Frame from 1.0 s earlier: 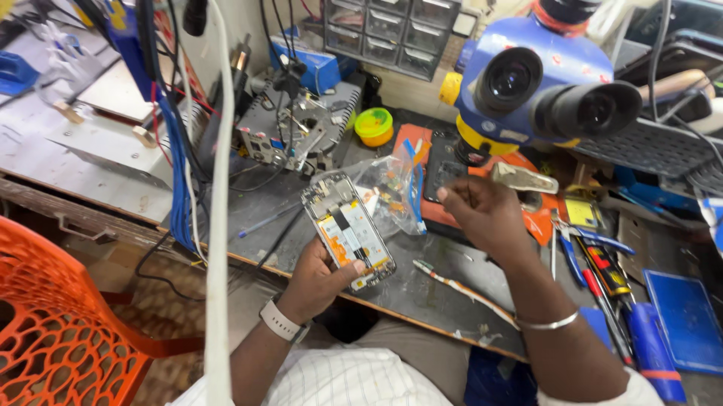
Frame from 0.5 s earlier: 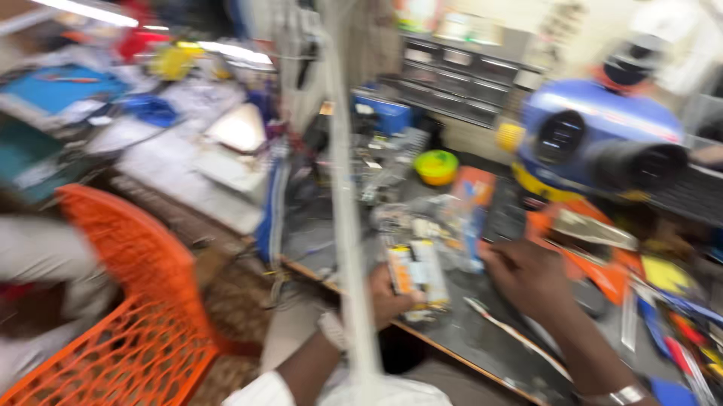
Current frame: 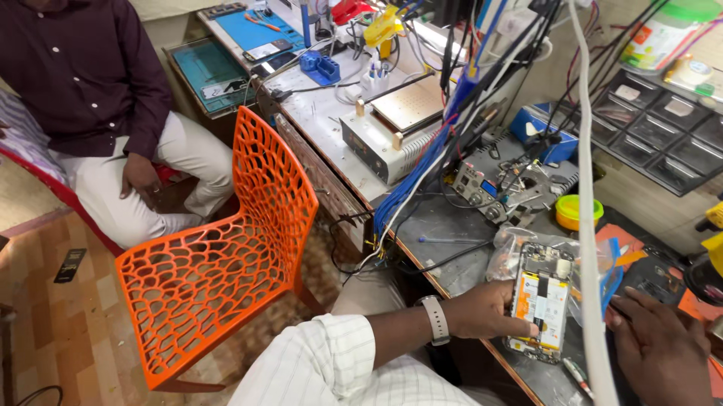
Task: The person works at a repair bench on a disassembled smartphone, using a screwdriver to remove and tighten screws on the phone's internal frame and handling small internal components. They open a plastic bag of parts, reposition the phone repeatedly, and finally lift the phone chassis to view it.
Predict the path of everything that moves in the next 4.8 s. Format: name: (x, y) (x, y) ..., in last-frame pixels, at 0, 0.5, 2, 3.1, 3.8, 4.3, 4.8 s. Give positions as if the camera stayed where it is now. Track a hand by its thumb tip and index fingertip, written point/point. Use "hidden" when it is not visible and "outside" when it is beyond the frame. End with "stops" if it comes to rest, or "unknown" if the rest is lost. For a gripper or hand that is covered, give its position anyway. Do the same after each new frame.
opened smartphone chassis: (541, 300) (538, 298) (521, 302) (518, 290) stops
small black phone speaker cover: hidden hidden hidden hidden (566, 321) (540, 340) (533, 339)
left hand: (539, 332)/(553, 308) (543, 331)/(552, 309) (515, 337)/(524, 312) (518, 319)/(526, 304) (529, 311)/(539, 298) (522, 315)/(536, 303) (521, 315)/(528, 294)
right hand: (617, 320)/(619, 303) (604, 292)/(621, 285) (598, 316)/(613, 312) (613, 326)/(614, 314) (578, 331)/(582, 318) (557, 353)/(557, 341) (554, 358)/(553, 341)

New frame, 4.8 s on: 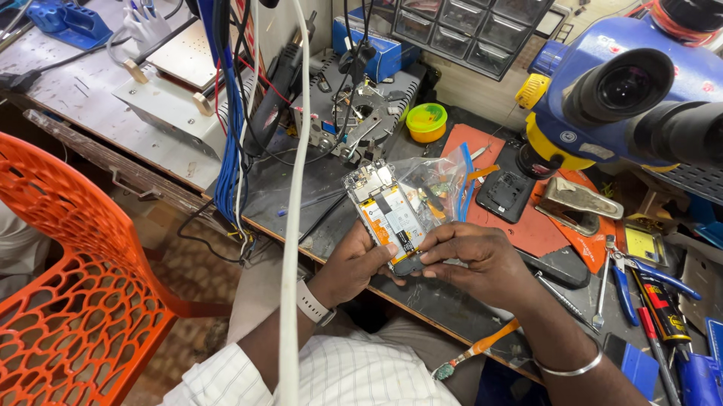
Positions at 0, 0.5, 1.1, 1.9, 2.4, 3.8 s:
opened smartphone chassis: (386, 217) (387, 218) (388, 212) (391, 211) (393, 216) (400, 225)
small black phone speaker cover: (408, 266) (407, 267) (418, 254) (422, 254) (420, 259) hidden
left hand: (393, 246)/(396, 220) (394, 248)/(399, 221) (399, 262)/(400, 216) (404, 261)/(405, 229) (407, 264)/(407, 236) (410, 261)/(411, 241)
right hand: (430, 275)/(425, 260) (428, 274)/(422, 264) (437, 244)/(433, 221) (436, 249)/(424, 239) (429, 252)/(419, 249) (478, 210)/(489, 225)

